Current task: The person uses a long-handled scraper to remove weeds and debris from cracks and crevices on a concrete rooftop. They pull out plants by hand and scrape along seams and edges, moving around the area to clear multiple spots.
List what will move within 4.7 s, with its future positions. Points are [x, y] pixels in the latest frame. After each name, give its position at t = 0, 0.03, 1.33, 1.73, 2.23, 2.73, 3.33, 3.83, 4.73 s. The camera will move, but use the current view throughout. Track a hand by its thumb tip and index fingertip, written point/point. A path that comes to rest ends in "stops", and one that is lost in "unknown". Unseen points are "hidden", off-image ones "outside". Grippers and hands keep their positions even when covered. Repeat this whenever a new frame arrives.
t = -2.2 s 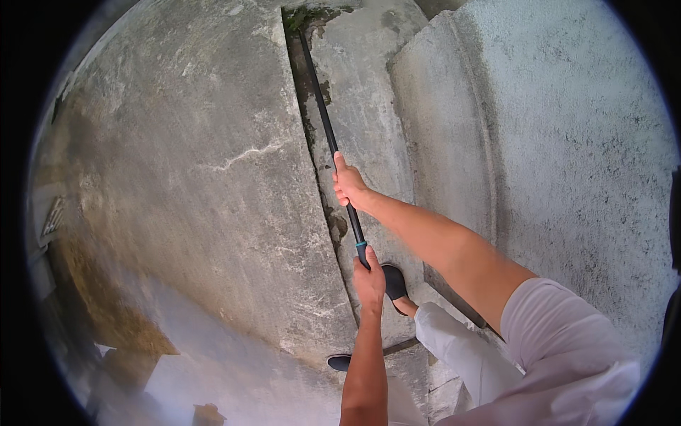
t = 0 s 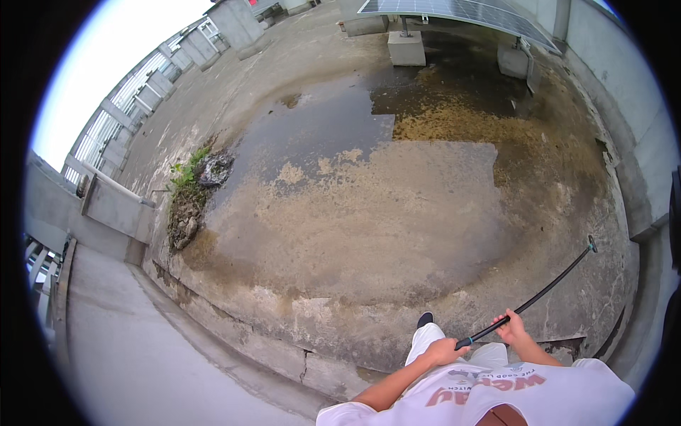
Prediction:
long-handled black and teal scraper: [537, 298] [543, 306] [613, 338] [624, 330] [649, 254] [645, 190] [644, 159] [629, 119] [598, 68]
left hand: [468, 347]/[454, 350] [471, 350]/[456, 350] [616, 316]/[611, 306] [627, 317]/[623, 311] [654, 256]/[650, 246] [645, 200]/[643, 201] [647, 164]/[646, 167] [632, 124]/[631, 126] [601, 72]/[601, 74]
right hand: [506, 307]/[503, 312] [511, 315]/[508, 319] [604, 327]/[603, 325] [619, 319]/[617, 316] [640, 249]/[641, 248] [641, 237]/[638, 240] [650, 228]/[649, 228] [648, 201]/[647, 203] [630, 117]/[629, 117]

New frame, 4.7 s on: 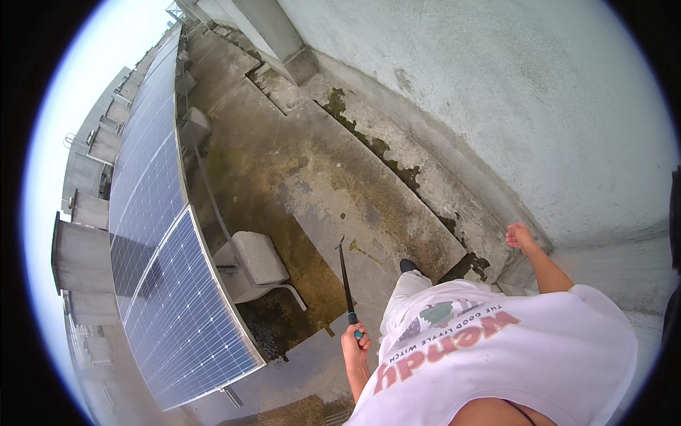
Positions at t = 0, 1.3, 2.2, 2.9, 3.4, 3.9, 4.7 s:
long-handled black and teal scraper: [347, 288] [324, 97] [366, 130] [365, 139] [365, 133] [361, 128] [340, 103]
left hand: [358, 323]/[361, 321] [328, 113]/[330, 116] [388, 149]/[387, 150] [388, 168]/[387, 170] [390, 156]/[388, 158] [384, 152]/[383, 153] [365, 134]/[362, 135]
right hand: [511, 226]/[508, 227] [330, 108]/[329, 114] [369, 136]/[372, 141] [364, 145]/[367, 151] [363, 132]/[365, 139] [359, 127]/[361, 135] [341, 107]/[344, 114]

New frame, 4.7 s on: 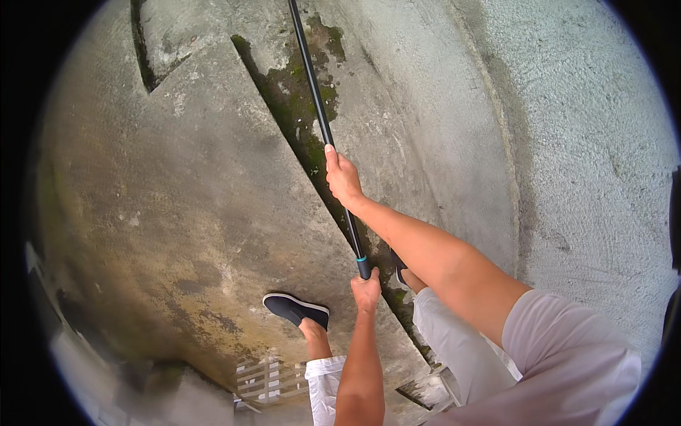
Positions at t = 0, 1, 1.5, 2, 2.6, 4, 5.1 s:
long-handled black and teal scraper: [321, 115] [267, 276] [400, 258] [501, 260] [465, 166] hidden hidden
left hand: [375, 270]/[372, 280] [474, 388]/[466, 404] [457, 420]/outside outside unknown
right hand: [329, 150]/[329, 172] [319, 322]/[333, 318] [403, 316]/[406, 323] [494, 382]/[496, 378] [499, 300]/[503, 317] unknown

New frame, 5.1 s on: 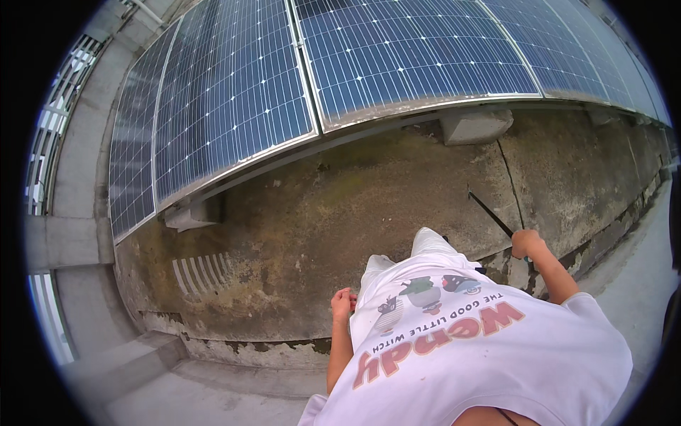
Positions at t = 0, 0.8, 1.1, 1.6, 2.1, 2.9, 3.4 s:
long-handled black and teal scraper: [494, 217] [231, 253] [205, 281] [175, 312] [144, 319] [120, 304] [107, 283]
left hand: [345, 289]/[348, 289] [317, 343]/[320, 340] [333, 339]/[336, 336] [242, 388]/[244, 386] [214, 380]/[216, 379] [146, 350]/[147, 350] [120, 327]/[121, 326]
right hand: [519, 250]/[520, 247] [253, 237]/[256, 229] [213, 263]/[216, 258] [181, 311]/[183, 311] [149, 321]/[149, 320] [122, 309]/[122, 310] [108, 287]/[109, 288]

